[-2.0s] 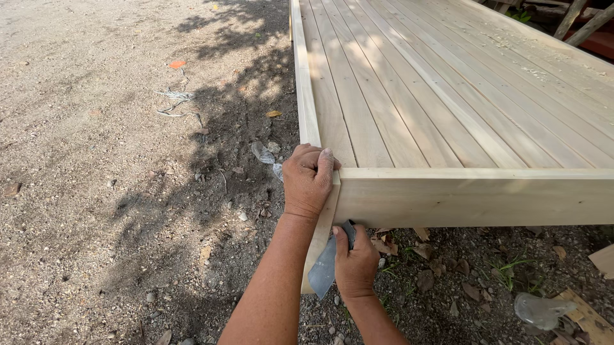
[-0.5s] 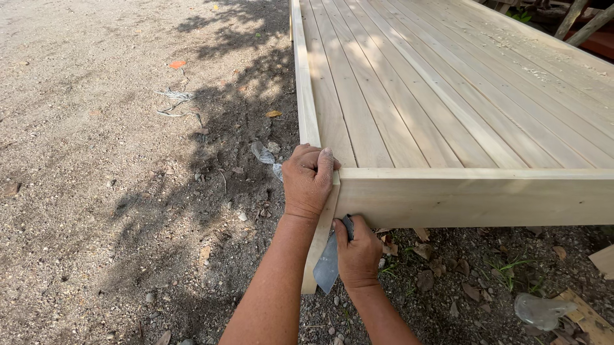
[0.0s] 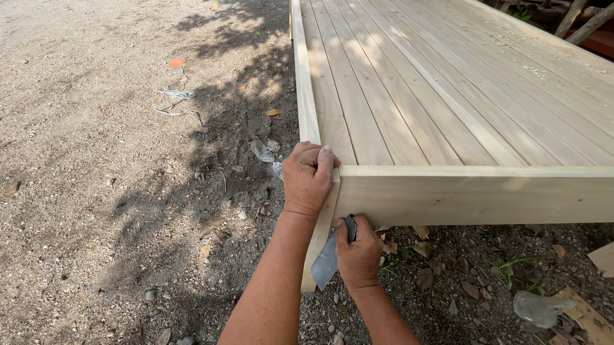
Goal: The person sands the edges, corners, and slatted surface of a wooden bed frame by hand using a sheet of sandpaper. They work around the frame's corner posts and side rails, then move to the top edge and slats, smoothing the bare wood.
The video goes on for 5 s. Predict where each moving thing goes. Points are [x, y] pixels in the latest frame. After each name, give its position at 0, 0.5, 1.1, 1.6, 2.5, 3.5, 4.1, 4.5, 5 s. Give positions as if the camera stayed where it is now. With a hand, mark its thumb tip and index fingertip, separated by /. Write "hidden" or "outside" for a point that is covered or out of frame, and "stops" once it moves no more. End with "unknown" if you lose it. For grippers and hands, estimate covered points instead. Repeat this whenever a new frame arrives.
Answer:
dark gray sandpaper sheet: [329, 255] [363, 191] [358, 207] [355, 213] [353, 204] [326, 253] [319, 245] [317, 261] [315, 282]
left hand: [328, 147]/[336, 161] [328, 148]/[336, 161] [332, 149]/[340, 163] [329, 150]/[338, 161] [323, 150]/[339, 160] [313, 146]/[331, 152] [275, 199]/[289, 189] [274, 199]/[290, 189] [274, 204]/[290, 195]
right hand: [340, 223]/[345, 228] [345, 201]/[347, 191] [343, 210]/[342, 201] [325, 233]/[345, 205] [315, 226]/[340, 201] [316, 261]/[322, 242] [321, 216]/[307, 210] [318, 226]/[302, 224] [314, 245]/[298, 246]

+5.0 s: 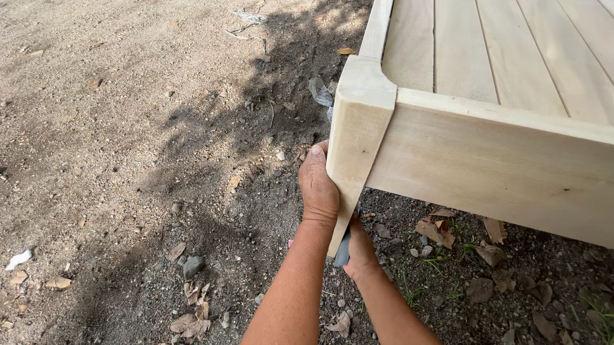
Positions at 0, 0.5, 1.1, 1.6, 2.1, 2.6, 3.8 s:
dark gray sandpaper sheet: [343, 247] [347, 240] [369, 208] [376, 200] [378, 197] [360, 218] [413, 190]
left hand: [315, 148]/[337, 143] [313, 149]/[335, 143] [323, 145]/[343, 142] [334, 138]/[351, 138] [336, 137]/[352, 138] [332, 135]/[350, 136] [335, 133]/[350, 132]
right hand: [353, 208]/[336, 205] [361, 199]/[342, 194] [361, 218]/[350, 203] [365, 207]/[353, 197] [367, 206]/[355, 196] [374, 191]/[360, 183] [417, 216]/[396, 194]

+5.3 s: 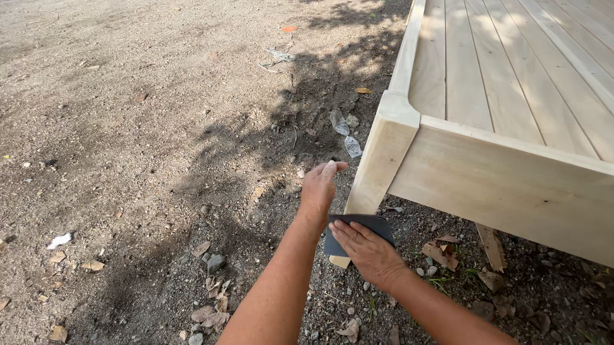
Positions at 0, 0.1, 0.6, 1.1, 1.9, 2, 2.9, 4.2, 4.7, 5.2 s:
dark gray sandpaper sheet: [359, 234] [363, 228] [356, 228] [363, 217] [348, 159] [319, 131] [343, 168] [322, 243] [325, 260] [317, 256]
left hand: [333, 161]/[346, 164] [337, 153]/[352, 155] [337, 145]/[354, 148] [323, 138]/[341, 141] [331, 162]/[333, 151] [313, 145]/[311, 138] [369, 170]/[340, 156] [329, 229]/[335, 226] [329, 246]/[343, 240] [322, 244]/[336, 244]
right hand: [355, 250]/[332, 226] [360, 245]/[336, 220] [351, 247]/[331, 222] [356, 238]/[334, 208] [369, 154]/[368, 131] [401, 122]/[408, 99] [366, 124]/[348, 97] [364, 192]/[350, 187] [365, 219]/[349, 212] [372, 226]/[355, 217]

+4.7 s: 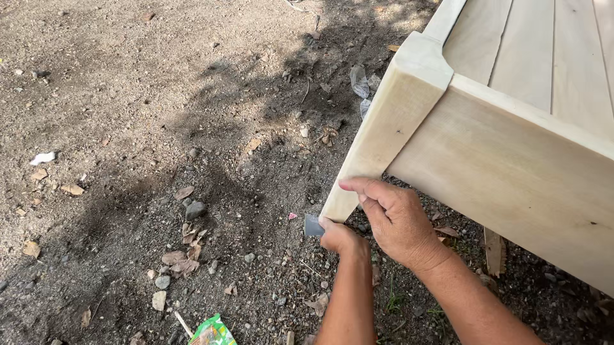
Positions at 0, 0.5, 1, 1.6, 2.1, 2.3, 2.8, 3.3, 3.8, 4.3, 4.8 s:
dark gray sandpaper sheet: [315, 226] [308, 221] [310, 217] [311, 226] [305, 225] [310, 208] [306, 210] [321, 206] [326, 229] [318, 228] [320, 229]
left hand: [321, 214]/[338, 210] [315, 210]/[330, 212] [316, 208]/[328, 211] [313, 214]/[324, 219] [309, 210]/[319, 215] [317, 201]/[332, 204] [313, 200]/[321, 209] [327, 199]/[342, 199] [334, 216]/[350, 213] [320, 214]/[332, 212] [324, 217]/[336, 217]
right hand: [361, 194]/[345, 184] [367, 204]/[350, 190] [358, 207]/[341, 194] [358, 204]/[342, 191] [357, 203]/[340, 192] [360, 203]/[344, 190] [364, 203]/[349, 190] [378, 197]/[364, 185] [388, 197]/[374, 187] stops

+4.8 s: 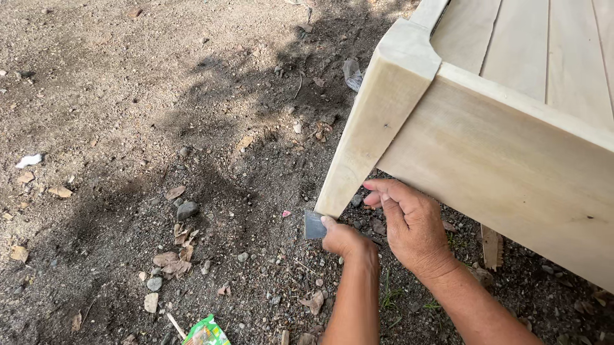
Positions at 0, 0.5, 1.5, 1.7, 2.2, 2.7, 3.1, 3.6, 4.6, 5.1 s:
dark gray sandpaper sheet: [316, 225] [312, 223] [310, 217] [328, 205] [345, 199] [337, 187] [340, 185] [334, 193] [347, 193] [350, 186]
left hand: [319, 214]/[332, 213] [315, 211]/[327, 212] [316, 206]/[327, 203] [340, 200]/[338, 196] [361, 203]/[334, 192] [361, 196]/[339, 176] [365, 197]/[344, 176] [359, 197]/[339, 176] [382, 203]/[358, 174] [386, 197]/[358, 174]
right hand: [382, 190]/[369, 182] [378, 192]/[364, 183] [378, 189]/[364, 179] [381, 189]/[366, 177] [391, 186]/[375, 175] [398, 181]/[381, 167] [396, 178]/[382, 162] [402, 179]/[386, 161] [425, 171]/[408, 154] [435, 170]/[417, 154]

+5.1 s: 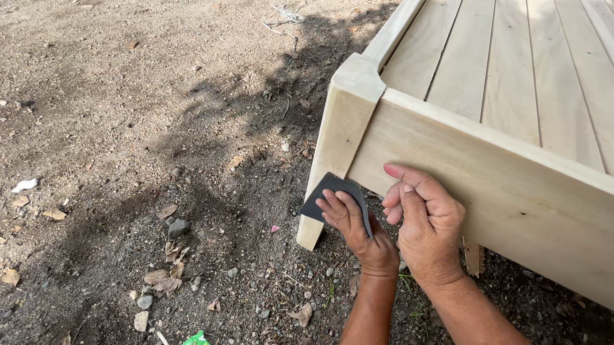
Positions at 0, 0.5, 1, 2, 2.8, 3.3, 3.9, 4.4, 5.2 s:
dark gray sandpaper sheet: [335, 200] [333, 181] [325, 196] [313, 244] [307, 196] [317, 137] [399, 133] [436, 142] [517, 175]
left hand: [369, 209]/[341, 188] [371, 197]/[338, 181] [341, 194]/[315, 188] [313, 226]/[318, 219] [317, 190]/[325, 189] [338, 146]/[309, 129] [438, 164]/[447, 121] [471, 179]/[491, 141] [550, 226]/[558, 205]
right hand: [406, 181]/[390, 167] [407, 182]/[391, 168] [402, 182]/[385, 168] [393, 196]/[376, 185] [393, 202]/[376, 190] [454, 166]/[436, 150] [580, 118]/[547, 110] outside/[609, 154] outside/[606, 161]

